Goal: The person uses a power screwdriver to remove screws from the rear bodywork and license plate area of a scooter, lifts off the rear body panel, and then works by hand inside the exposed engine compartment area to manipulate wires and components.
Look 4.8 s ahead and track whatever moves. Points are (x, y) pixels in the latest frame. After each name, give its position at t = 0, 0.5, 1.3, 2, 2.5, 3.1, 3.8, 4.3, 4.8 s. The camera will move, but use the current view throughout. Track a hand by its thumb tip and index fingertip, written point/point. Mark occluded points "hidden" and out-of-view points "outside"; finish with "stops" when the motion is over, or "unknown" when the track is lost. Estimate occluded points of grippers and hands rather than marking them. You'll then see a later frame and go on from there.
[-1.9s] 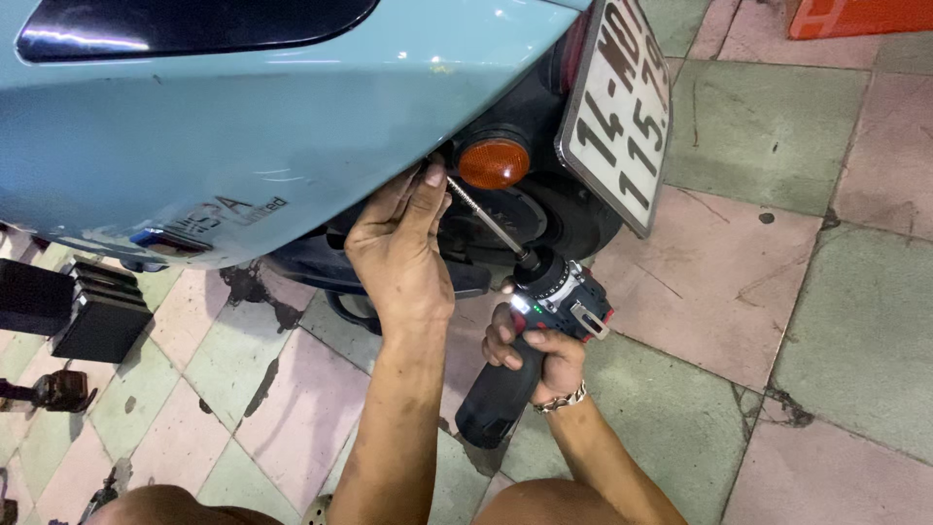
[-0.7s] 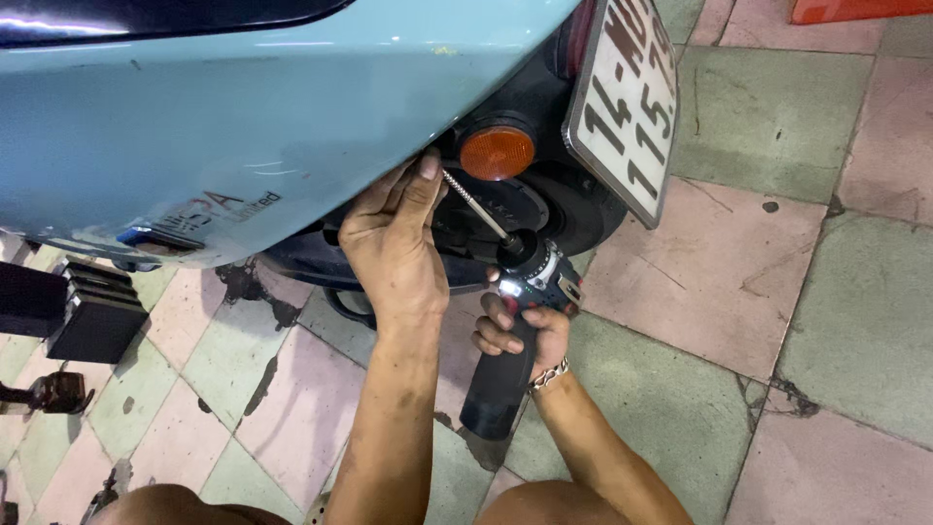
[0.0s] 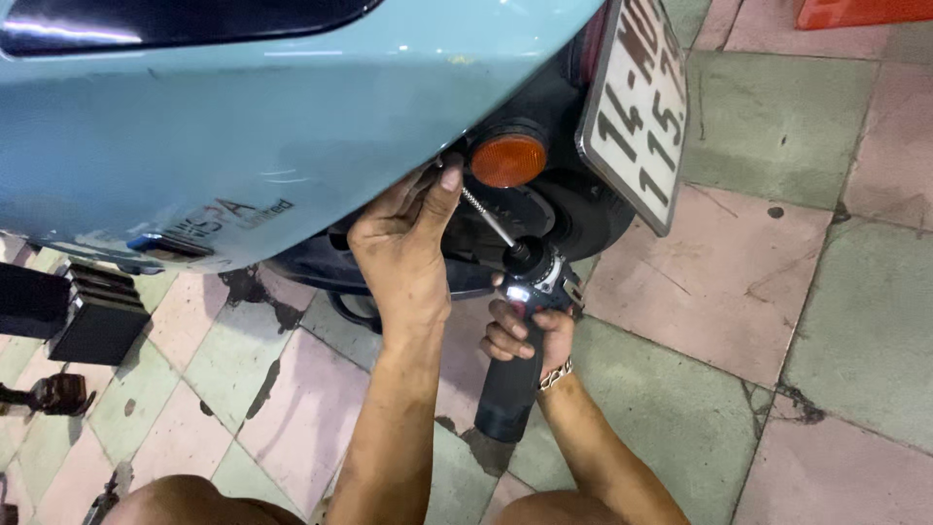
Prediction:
cordless power screwdriver: (531, 309) (617, 370) (626, 309) (619, 310) (653, 383) hidden outside outside outside
left hand: (455, 178)/(440, 152) (459, 226)/(457, 218) (593, 191)/(587, 184) (579, 195)/(567, 171) (533, 203)/(547, 218) (802, 312)/(779, 344) outside (289, 94)/(294, 82) outside
right hand: (541, 319)/(499, 282) (612, 391)/(579, 338) (597, 330)/(583, 267) (602, 326)/(577, 269) (642, 419)/(613, 349) outside outside outside outside

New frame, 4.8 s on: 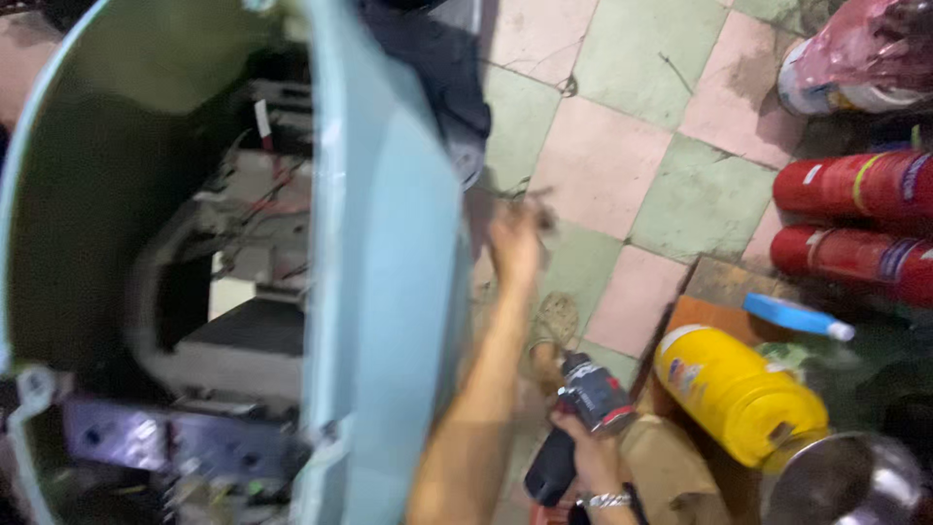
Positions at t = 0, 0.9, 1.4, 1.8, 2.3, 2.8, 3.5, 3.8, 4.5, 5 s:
cordless power screwdriver: (586, 408) outside (421, 494) outside outside (398, 517) (403, 515) (403, 518) (400, 523) (402, 512)
left hand: (532, 206)/(546, 201) outside/(421, 511) outside/(398, 517) outside/(352, 520) outside/(373, 517) (392, 513)/(389, 498) (391, 515)/(386, 504) (391, 519)/(388, 507) (392, 515)/(388, 503) outside
right hand: (556, 416)/(564, 403) outside/(455, 511) (398, 507)/(399, 481) outside/(359, 494) outside/(375, 507) (400, 517)/(390, 495) (407, 510)/(391, 492) (407, 513)/(391, 496) stops

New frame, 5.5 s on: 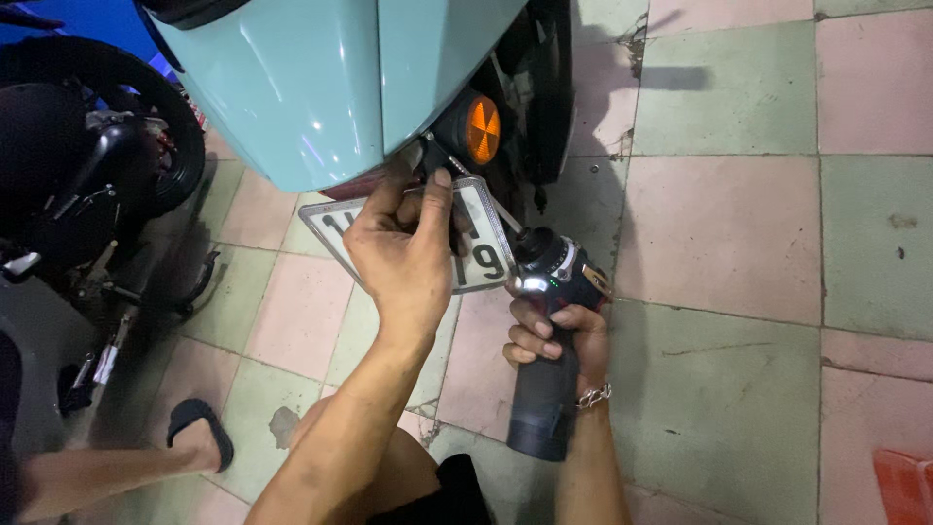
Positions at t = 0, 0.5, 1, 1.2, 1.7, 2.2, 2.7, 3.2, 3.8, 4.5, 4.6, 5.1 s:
cordless power screwdriver: (551, 312) (572, 324) (613, 326) (611, 339) (792, 422) (822, 254) (778, 229) (746, 174) (713, 139) stops
left hand: (443, 176)/(428, 147) (448, 145)/(455, 158) (565, 259)/(573, 239) (549, 320)/(560, 319) (676, 388)/(668, 363) (646, 298)/(648, 321) (647, 249)/(659, 259) (592, 173)/(581, 181) (593, 191)/(571, 192) outside outside (641, 193)/(651, 194)
right hand: (561, 320)/(516, 287) (581, 340)/(535, 299) (629, 335)/(599, 302) (630, 357)/(593, 319) (797, 445)/(769, 382) (770, 284)/(792, 262) (763, 252)/(798, 227) (756, 192)/(766, 144) (730, 154)/(724, 108) (730, 170)/(725, 122) (731, 162)/(723, 115) (725, 162)/(725, 114)

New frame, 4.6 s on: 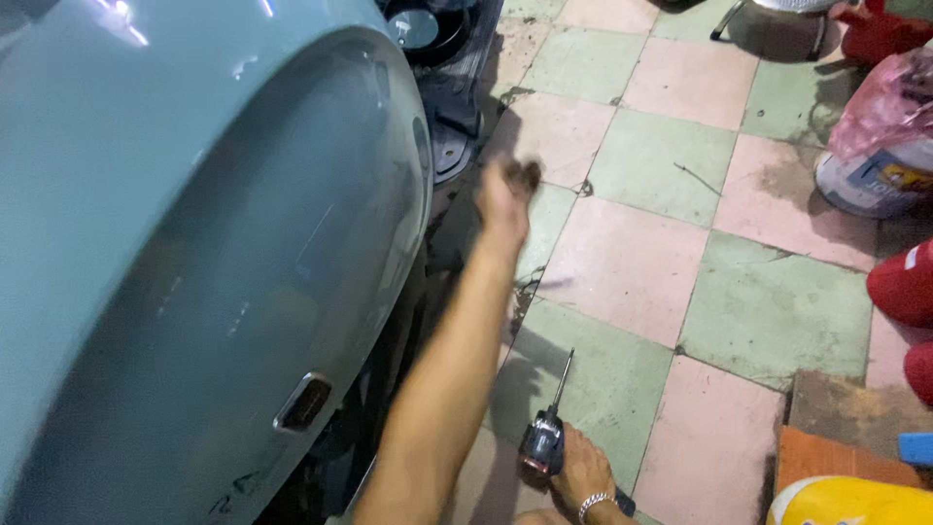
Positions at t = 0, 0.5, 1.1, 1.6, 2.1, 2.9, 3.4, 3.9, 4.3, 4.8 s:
cordless power screwdriver: (548, 446) (548, 443) outside outside outside outside outside outside outside outside
left hand: (499, 159)/(511, 159) outside outside outside outside outside outside outside outside outside
right hand: (554, 475)/(562, 421) (553, 467)/(566, 417) outside outside outside outside outside outside outside outside

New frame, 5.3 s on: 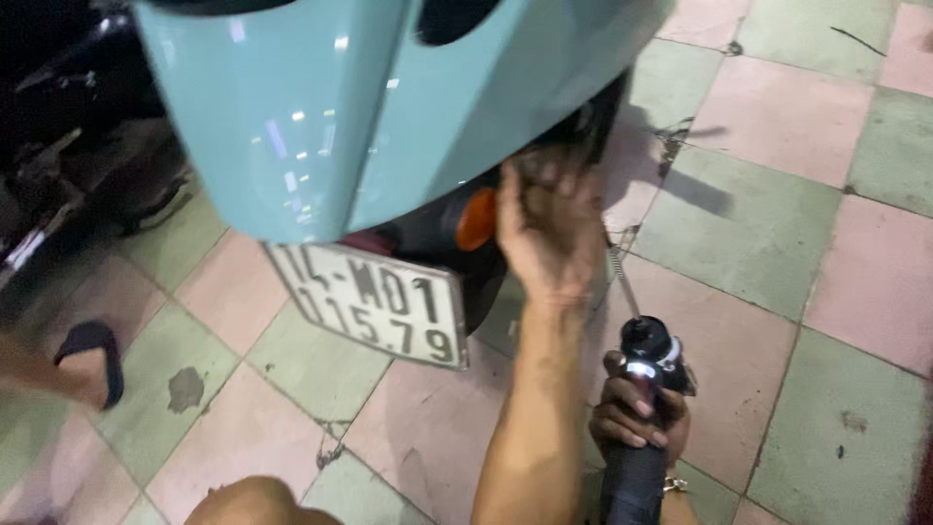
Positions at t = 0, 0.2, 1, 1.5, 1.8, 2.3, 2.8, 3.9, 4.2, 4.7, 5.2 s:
cordless power screwdriver: (644, 394) (670, 384) hidden outside outside outside outside outside outside stops
light blue scooter rear body panel: (364, 95) (364, 95) (364, 95) (364, 95) (364, 95) (364, 95) (364, 95) (364, 95) (364, 95) outside outside
left hand: (508, 173)/(531, 175) (557, 191)/(559, 188) outside/(6, 419) outside outside outside outside (414, 4)/outside outside outside outside
right hand: (655, 401)/(610, 365) (684, 394)/(645, 355) unknown

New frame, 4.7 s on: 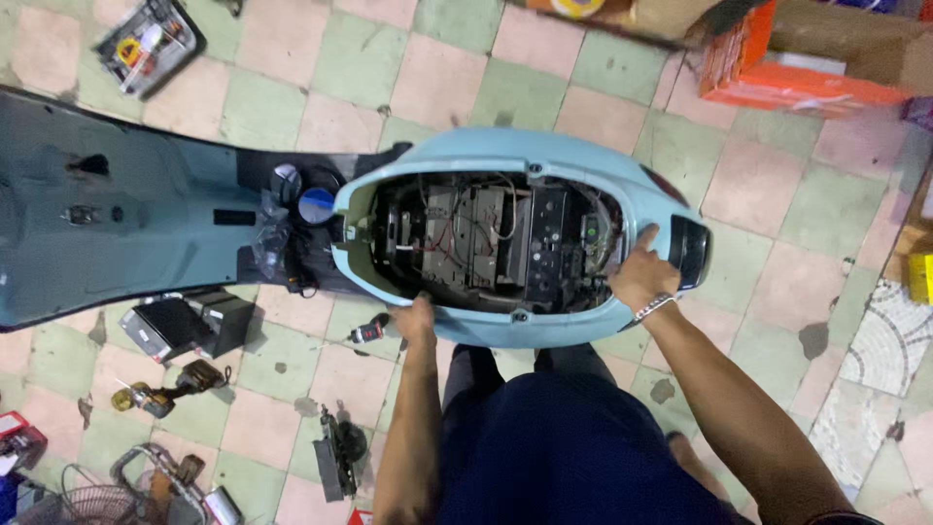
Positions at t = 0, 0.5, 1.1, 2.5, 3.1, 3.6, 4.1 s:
cordless power screwdriver: (369, 330) (369, 330) (369, 330) (369, 330) (369, 330) (369, 330) (400, 371)
left hand: (425, 294)/(400, 307) (401, 284)/(391, 287) (415, 284)/(391, 291) (372, 249)/(365, 248) (366, 323)/(373, 323) (377, 328)/(381, 334) (405, 371)/(407, 371)
right hand: (613, 270)/(663, 226) (605, 249)/(658, 198) (615, 260)/(662, 205) (435, 164)/(436, 172) (337, 273)/(339, 271) (427, 364)/(431, 360) (449, 400)/(448, 377)

